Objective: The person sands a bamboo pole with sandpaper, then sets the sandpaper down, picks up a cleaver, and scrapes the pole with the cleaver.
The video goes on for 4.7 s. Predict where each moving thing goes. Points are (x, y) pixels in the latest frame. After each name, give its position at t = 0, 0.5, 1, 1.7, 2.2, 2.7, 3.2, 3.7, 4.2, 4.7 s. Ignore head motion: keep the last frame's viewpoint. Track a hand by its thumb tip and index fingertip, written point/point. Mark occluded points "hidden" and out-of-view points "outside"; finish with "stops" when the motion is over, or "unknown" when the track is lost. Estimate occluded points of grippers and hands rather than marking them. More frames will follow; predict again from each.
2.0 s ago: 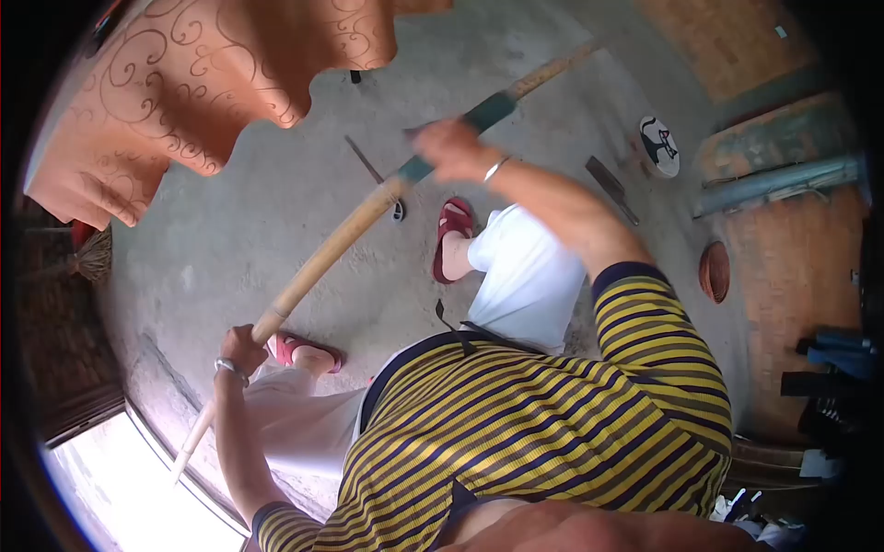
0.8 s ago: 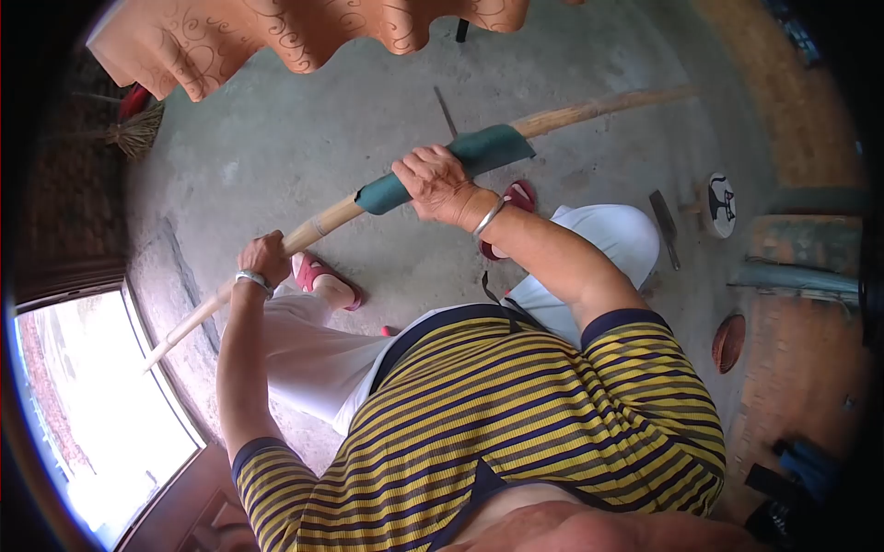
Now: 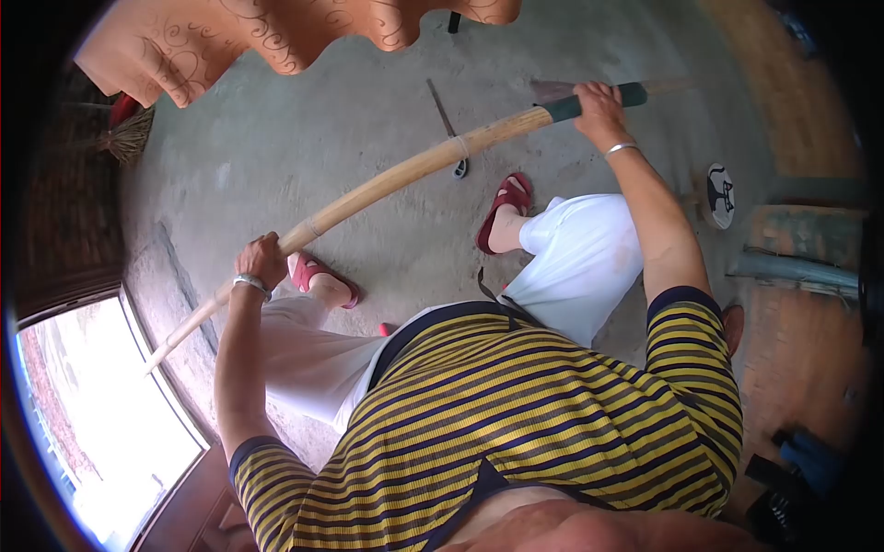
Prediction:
long bamboo pole: (352, 201) (331, 206) (336, 209) (433, 152) (436, 138) (469, 100) (453, 113) (448, 110) (463, 119) (472, 121)
green-backed sandpaper sheet: (591, 101) (578, 100) (573, 105) (608, 259) (603, 261) (605, 269) (578, 252) (576, 240) stops
small narrow hand saw: (449, 127) (449, 127) (449, 127) (449, 127) (449, 127) (449, 127) (449, 127) (449, 127) (461, 105) (507, 91)
left hand: (275, 252)/(276, 247) (270, 247)/(271, 242) (274, 250)/(276, 246) (328, 233)/(327, 224) (339, 221)/(337, 210) (364, 191)/(363, 182) (410, 163)/(405, 152) (415, 136)/(411, 129) (417, 137)/(415, 130) (429, 141)/(427, 135)
right hand: (579, 114)/(572, 96) (572, 112)/(562, 90) (562, 121)/(550, 93) (617, 249)/(621, 244) (628, 258)/(624, 253) (623, 253)/(628, 259) (593, 257)/(605, 255) (541, 185)/(539, 180) (444, 159)/(444, 155) (496, 162)/(496, 157)

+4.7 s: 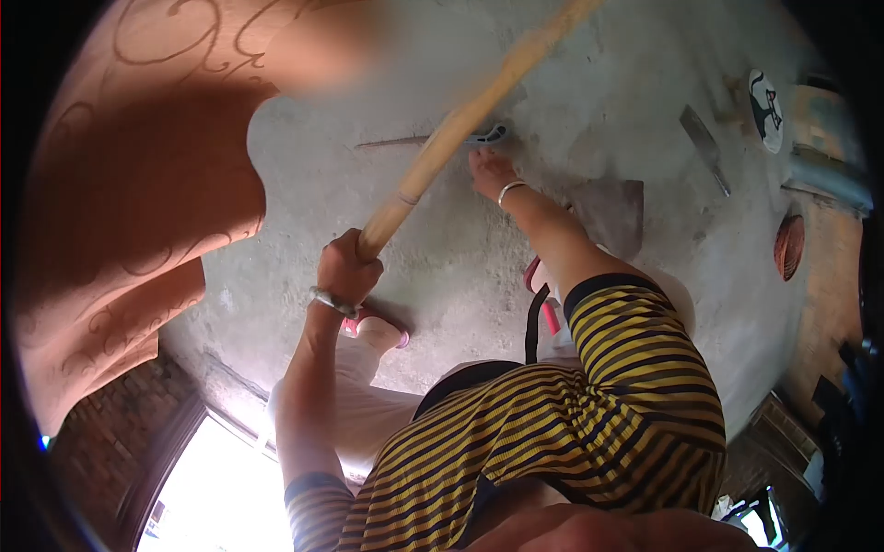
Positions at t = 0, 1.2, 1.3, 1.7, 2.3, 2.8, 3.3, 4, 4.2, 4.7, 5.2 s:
long bamboo pole: (412, 190) (442, 130) (438, 124) (433, 111) (431, 116) (434, 113) (434, 124) (437, 154) (427, 163) (429, 178) (427, 198)
small narrow hand saw: (431, 138) (718, 232) (727, 234) (744, 233) (768, 241) (760, 249) (754, 212) (686, 189) (647, 186) (571, 173) (571, 173)
steel cleaver: (703, 144) (703, 144) (703, 144) (703, 144) (703, 144) (703, 144) (703, 144) (703, 144) (703, 144) (656, 102) (655, 111)
left hand: (370, 261)/(366, 247) (394, 252)/(385, 243) (390, 252)/(381, 242) (394, 254)/(386, 241) (396, 252)/(387, 240) (397, 253)/(388, 240) (399, 251)/(390, 241) (405, 251)/(397, 241) (398, 250)/(388, 241) stops
right hand: (481, 169)/(479, 160) (700, 237)/(693, 239) (709, 242)/(701, 243) (729, 239)/(727, 238) (749, 246)/(749, 246) (740, 259)/(740, 249) (732, 228)/(733, 216) (671, 221)/(671, 208) (631, 230)/(636, 215) (625, 125)/(628, 111) (622, 136)/(636, 123)

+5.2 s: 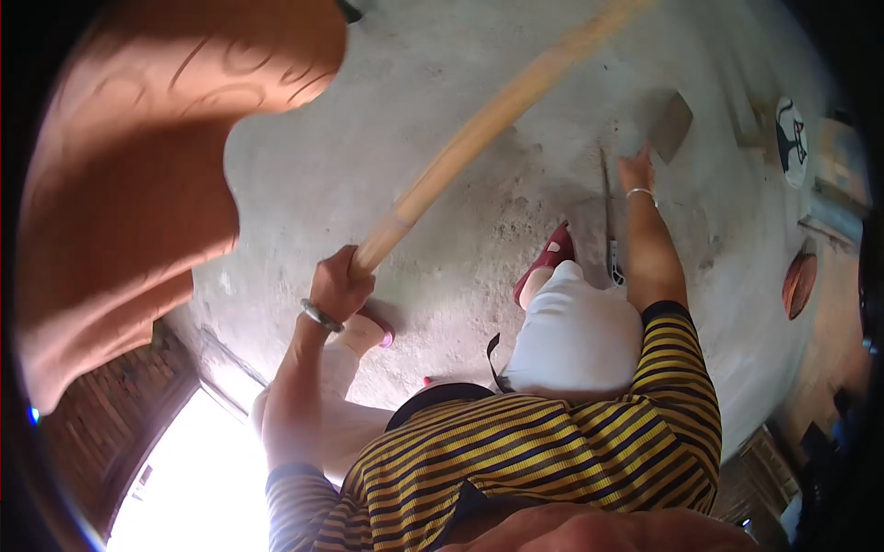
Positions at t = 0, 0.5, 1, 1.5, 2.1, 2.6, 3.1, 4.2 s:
long bamboo pole: (403, 217) (347, 291) (270, 291) (286, 284) (293, 276) (309, 270) (311, 273) (311, 280)
steel cleaver: (667, 131) (674, 139) (767, 49) outside (411, 75) (390, 111) (409, 109) (356, 239)
left hand: (367, 274)/(362, 258) (319, 347)/(319, 332) (261, 348)/(260, 334) (272, 342)/(270, 329) (276, 353)/(273, 343) (283, 355)/(280, 341) (283, 358)/(279, 344) (287, 362)/(281, 349)
right hand: (626, 159)/(643, 145) (682, 191)/(671, 186) (638, 157)/(640, 189) (510, 106)/(515, 100) (505, 199)/(503, 185) (507, 217)/(503, 196) (504, 218)/(502, 204) (450, 286)/(461, 267)

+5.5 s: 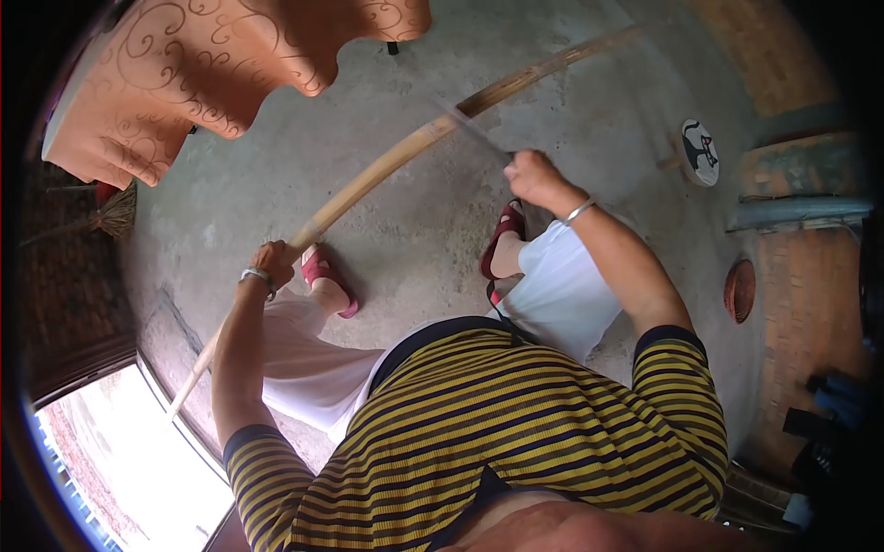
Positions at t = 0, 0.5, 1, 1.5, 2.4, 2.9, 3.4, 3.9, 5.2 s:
long bamboo pole: (354, 192) (351, 181) (357, 188) (357, 189) (355, 187) (353, 191) (354, 178) (355, 172) (369, 159)
steel cleaver: (467, 127) (463, 127) (449, 140) (442, 147) (484, 117) (463, 133) (399, 176) (390, 174) (401, 152)
left hand: (285, 266)/(284, 254) (277, 260)/(277, 249) (282, 267)/(280, 258) (282, 267)/(280, 258) (278, 269)/(278, 260) (279, 270)/(277, 260) (303, 241)/(299, 233) (315, 225)/(314, 214) (335, 195)/(333, 184)
right hand: (511, 175)/(515, 173) (516, 173)/(520, 173) (508, 179)/(512, 176) (505, 183)/(507, 184) (524, 162)/(532, 163) (517, 183)/(518, 182) (470, 203)/(469, 200) (462, 203)/(454, 197) (458, 193)/(469, 196)

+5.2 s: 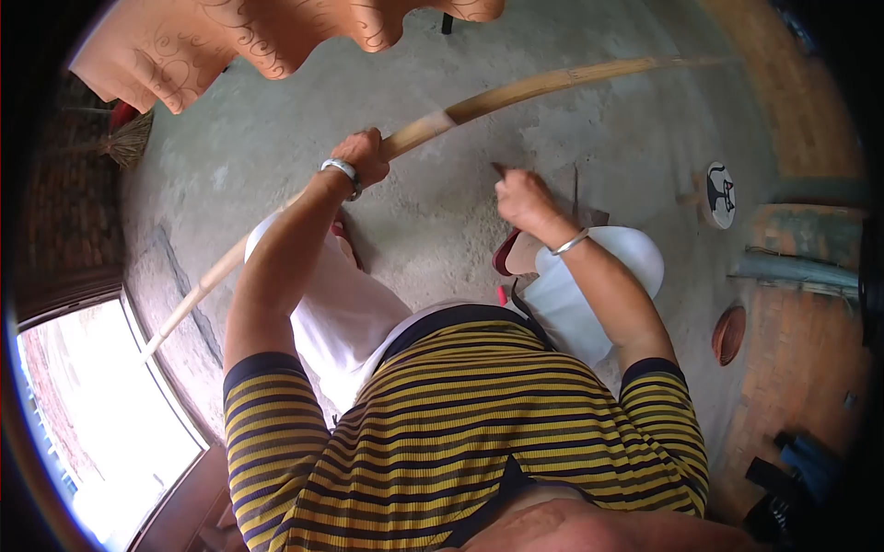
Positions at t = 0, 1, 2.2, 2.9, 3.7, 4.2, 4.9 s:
steel cleaver: (459, 131) (464, 135) (564, 94) (464, 135) (523, 107) (507, 112) (507, 112)
left hand: (378, 159)/(377, 147) (378, 167)/(373, 153) (377, 179)/(369, 167) (377, 178)/(369, 169) (372, 179)/(369, 166) (371, 181)/(368, 166) (369, 176)/(366, 173)
right hand: (507, 184)/(515, 190) (518, 184)/(521, 186) (566, 141)/(567, 146) (521, 186)/(522, 185) (533, 170)/(537, 175) (517, 175)/(519, 176) (515, 149)/(518, 162)

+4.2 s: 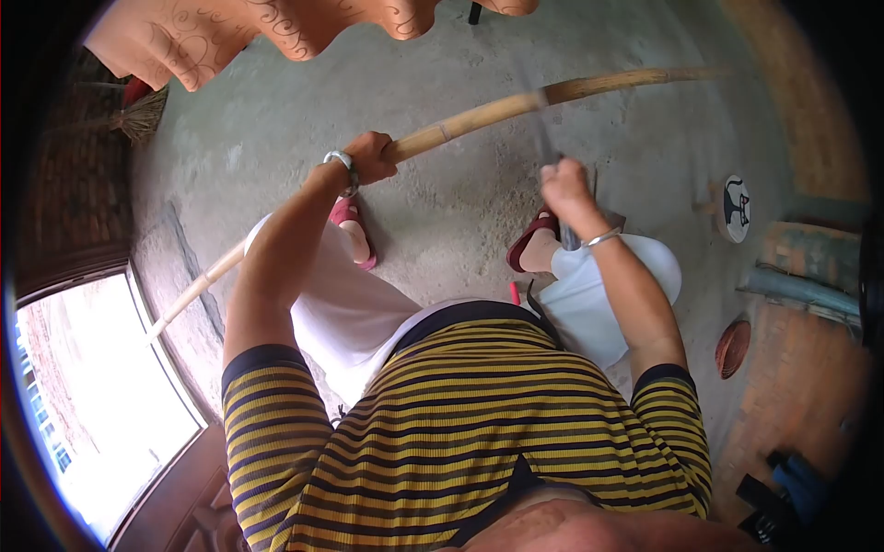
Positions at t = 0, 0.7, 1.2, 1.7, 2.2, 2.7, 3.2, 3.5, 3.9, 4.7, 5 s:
long bamboo pole: (442, 131) (440, 131) (429, 134) (437, 132) (434, 134) (418, 140) (434, 133) (434, 129) (461, 67) (484, 95) (494, 99)
steel cleaver: (536, 110) (537, 111) (466, 133) (495, 121) (546, 107) (458, 155) (606, 93) (579, 77) (630, 37) (474, 100) (546, 69)
left hand: (392, 170)/(390, 155) (391, 166)/(388, 162) (387, 167)/(385, 167) (386, 168)/(383, 168) (381, 177)/(378, 169) (381, 176)/(377, 168) (378, 179)/(377, 168) (383, 169)/(379, 154) (390, 122)/(383, 104) (414, 132)/(416, 121) (431, 129)/(431, 119)
right hand: (542, 175)/(544, 176) (543, 149)/(544, 162) (497, 170)/(513, 187) (510, 161)/(526, 181) (556, 140)/(555, 158) (499, 188)/(515, 202) (605, 134)/(608, 139) (605, 127)/(606, 118) (625, 97)/(627, 103) (518, 159)/(518, 157) (557, 132)/(561, 148)

